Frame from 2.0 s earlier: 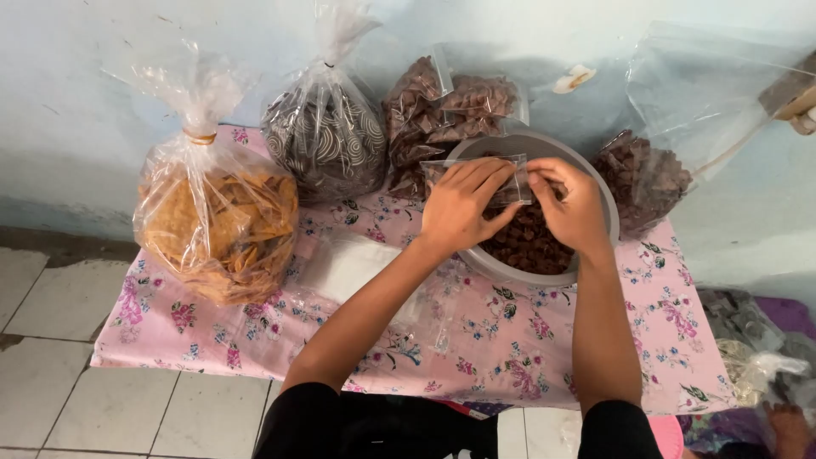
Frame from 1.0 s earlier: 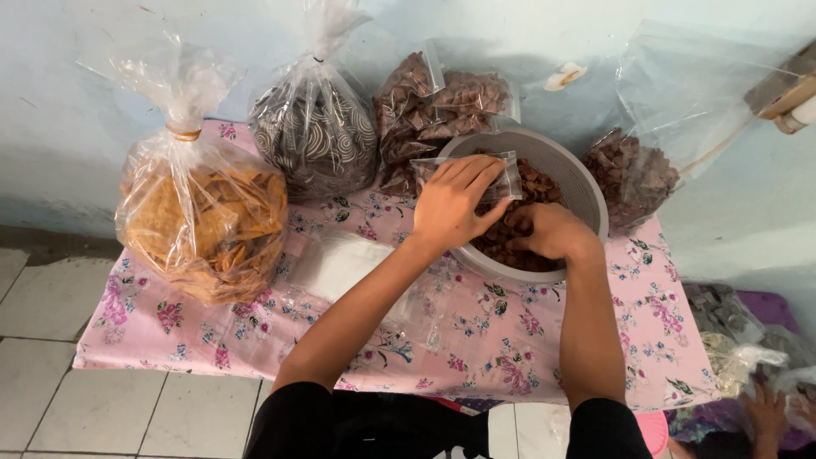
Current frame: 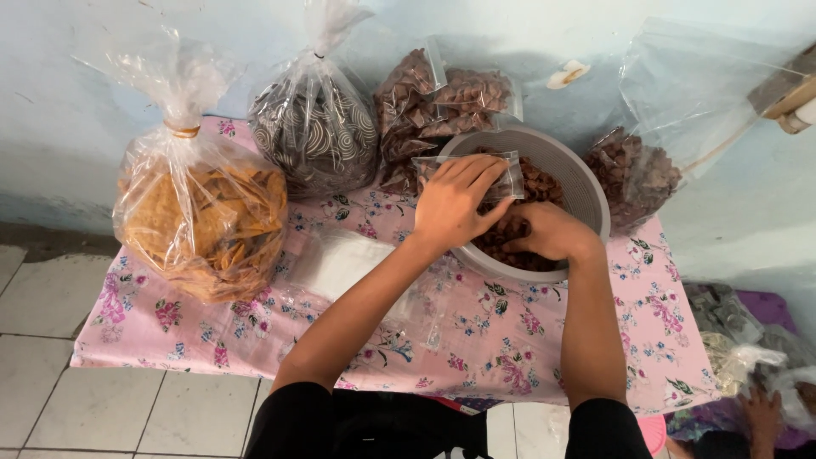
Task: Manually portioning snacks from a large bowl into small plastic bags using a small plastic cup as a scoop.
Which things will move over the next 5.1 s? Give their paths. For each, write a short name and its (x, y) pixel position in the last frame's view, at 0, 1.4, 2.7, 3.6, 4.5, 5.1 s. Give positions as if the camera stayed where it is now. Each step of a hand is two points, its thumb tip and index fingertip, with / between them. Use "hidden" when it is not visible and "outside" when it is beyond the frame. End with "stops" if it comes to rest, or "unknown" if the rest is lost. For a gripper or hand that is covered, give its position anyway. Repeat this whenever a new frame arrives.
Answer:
small clear zip bag of brown snacks: (487, 176) (485, 176) (489, 180) (487, 178) (484, 175) (500, 194)
left hand: (509, 195)/(508, 163) (506, 194)/(505, 161) (518, 205)/(520, 164) (517, 200)/(516, 160) (514, 195)/(512, 156) (493, 168)/(504, 151)
right hand: (500, 248)/(507, 229) (502, 237)/(498, 220) (526, 175)/(532, 164) (539, 169)/(537, 172) (495, 245)/(499, 222) (490, 249)/(486, 234)

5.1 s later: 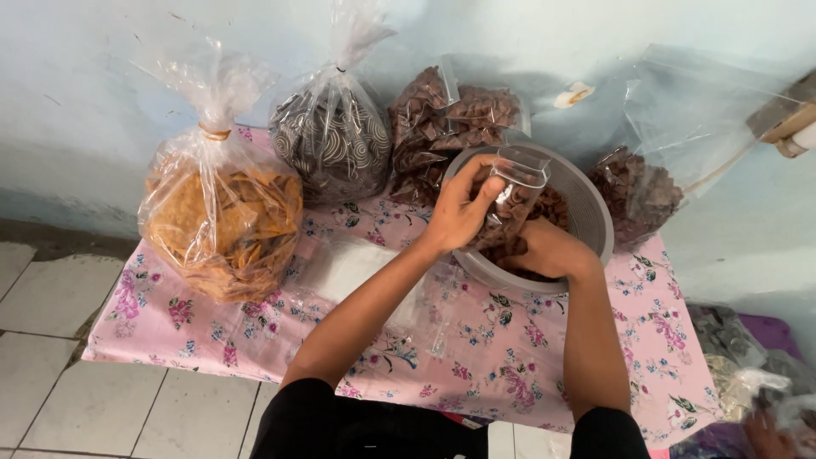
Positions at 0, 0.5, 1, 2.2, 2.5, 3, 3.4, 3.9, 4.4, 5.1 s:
small clear zip bag of brown snacks: (506, 201) (505, 198) (503, 214) (521, 212) (518, 211) (516, 210) (510, 200) (499, 186) (499, 189) (525, 217)
left hand: (500, 176)/(510, 161) (522, 202)/(516, 157) (524, 197)/(528, 185) (542, 244)/(544, 193) (539, 239)/(540, 193) (540, 235)/(541, 192) (527, 224)/(526, 182) (523, 223)/(509, 153) (522, 224)/(512, 162) (540, 256)/(546, 199)
right hand: (494, 257)/(491, 242) (507, 242)/(514, 237) (535, 199)/(552, 224) (561, 199)/(552, 187) (563, 198)/(546, 215) (566, 199)/(544, 211) (594, 172)/(595, 178) (491, 268)/(508, 249) (503, 249)/(498, 237) (571, 202)/(580, 196)

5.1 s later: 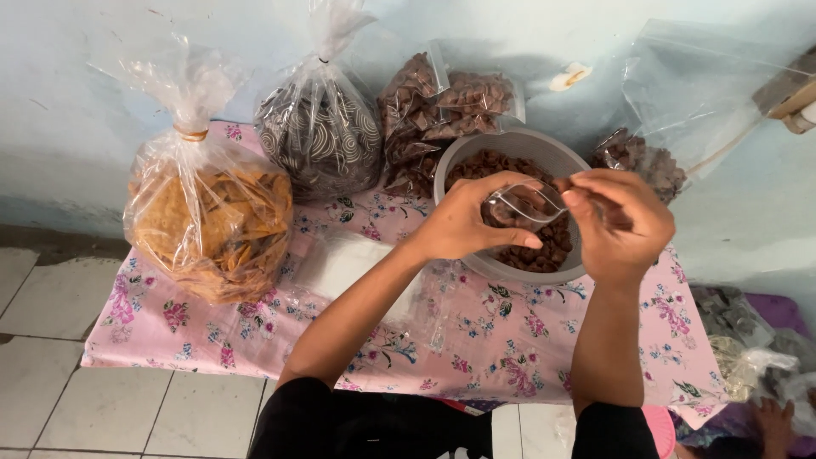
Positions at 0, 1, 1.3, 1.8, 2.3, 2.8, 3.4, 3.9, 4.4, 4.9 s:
small clear zip bag of brown snacks: (520, 208) (521, 213) (517, 213) (512, 214) (510, 215) (513, 206) (491, 191) stops
left hand: (537, 247)/(542, 188) (540, 247)/(549, 194) (539, 245)/(549, 195) (539, 241)/(548, 192) (541, 241)/(549, 196) (537, 233)/(537, 191) (484, 206)/(496, 163) (495, 209)/(505, 158) (501, 221)/(515, 146) (500, 206)/(511, 147)
right hand: (567, 190)/(577, 184) (573, 211)/(552, 201) (562, 208)/(536, 194) (551, 210)/(525, 198) (530, 214)/(514, 205) (576, 205)/(543, 188) (514, 249)/(499, 237) (496, 249)/(495, 247) (503, 225)/(489, 214) (509, 202)/(507, 196)

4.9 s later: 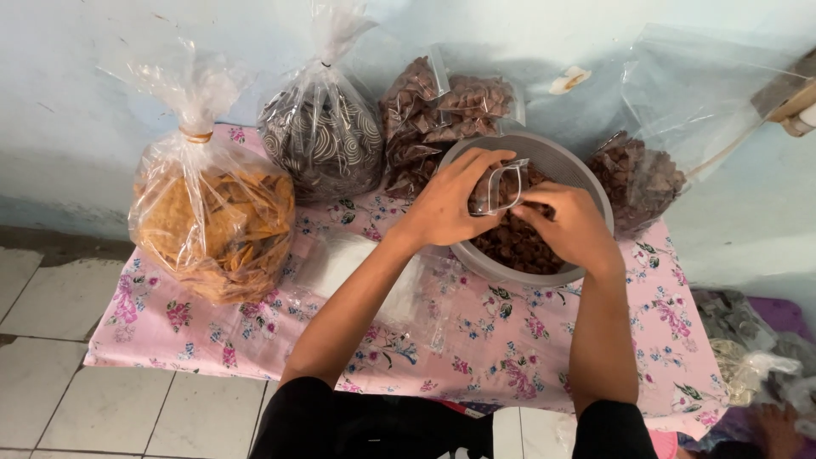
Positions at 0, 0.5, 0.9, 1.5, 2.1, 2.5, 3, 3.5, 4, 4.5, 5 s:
small clear zip bag of brown snacks: (496, 189) (502, 202) (502, 204) (505, 206) (505, 208) (503, 210) (502, 212) (503, 211) (504, 207) (494, 198) (495, 201)
left hand: (504, 207)/(515, 149) (506, 220)/(522, 171) (518, 223)/(531, 167) (524, 231)/(539, 176) (522, 226)/(526, 203) (520, 229)/(521, 210) (524, 231)/(526, 211) (522, 231)/(531, 207) (523, 228)/(536, 188) (514, 198)/(523, 177) (498, 176)/(521, 170)
right hand: (512, 204)/(510, 197) (530, 209)/(525, 192) (533, 197)/(536, 184) (531, 198)/(535, 193) (542, 204)/(529, 198) (517, 222)/(520, 213) (522, 224)/(523, 216) (529, 240)/(510, 218) (552, 213)/(530, 215) (525, 219)/(544, 217) (498, 248)/(498, 241)

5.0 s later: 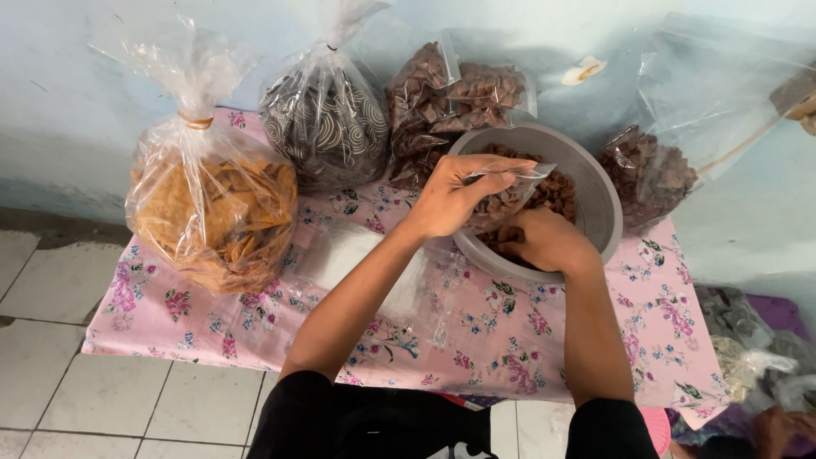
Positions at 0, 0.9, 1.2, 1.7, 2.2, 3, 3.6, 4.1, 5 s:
small clear zip bag of brown snacks: (504, 195) (511, 187) (511, 185) (510, 186) (511, 184) stops
left hand: (508, 169)/(532, 164) (537, 208)/(535, 166) (533, 205)/(533, 161) (536, 204)/(534, 163) (536, 204)/(535, 165) (535, 199)/(534, 167) (533, 200)/(531, 167) (532, 199)/(532, 168) (526, 201)/(522, 162)
right hand: (502, 242)/(502, 235) (495, 251)/(494, 233) (494, 237)/(494, 224) (498, 247)/(491, 228) (494, 249)/(493, 231) (504, 249)/(495, 228) (506, 246)/(490, 229) (502, 251)/(493, 235) (577, 166)/(582, 162)

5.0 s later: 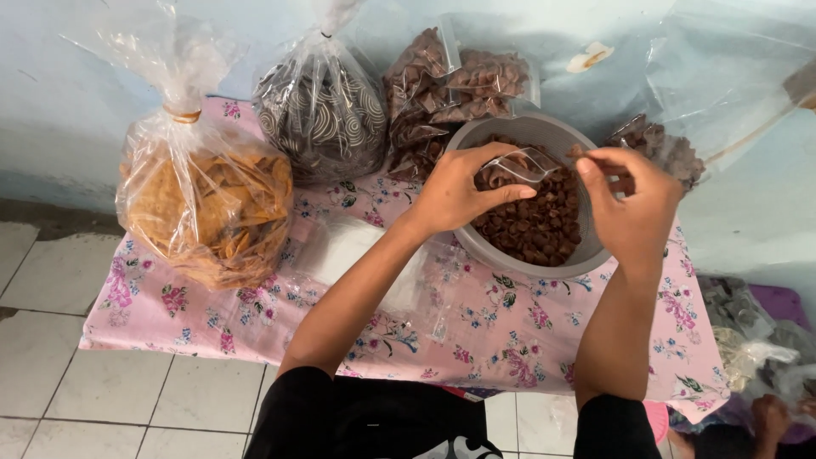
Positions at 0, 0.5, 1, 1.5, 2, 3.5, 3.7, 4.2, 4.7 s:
small clear zip bag of brown snacks: (511, 172) (516, 195) (516, 194) (514, 194) (513, 193) (514, 168) stops
small brown snack piece: (576, 152) (537, 186) hidden hidden hidden hidden hidden hidden hidden
left hand: (529, 196)/(526, 155) (541, 234)/(546, 174) (543, 238)/(549, 175) (538, 239)/(542, 176) (535, 230)/(541, 176) (532, 182)/(521, 144) stops
right hand: (582, 159)/(588, 155) (541, 191)/(549, 181) (540, 192)/(538, 186) (540, 192)/(533, 189) (534, 203)/(534, 195) (527, 233)/(525, 241) (522, 236)/(523, 245) (518, 237)/(518, 237) (516, 238)/(509, 235)

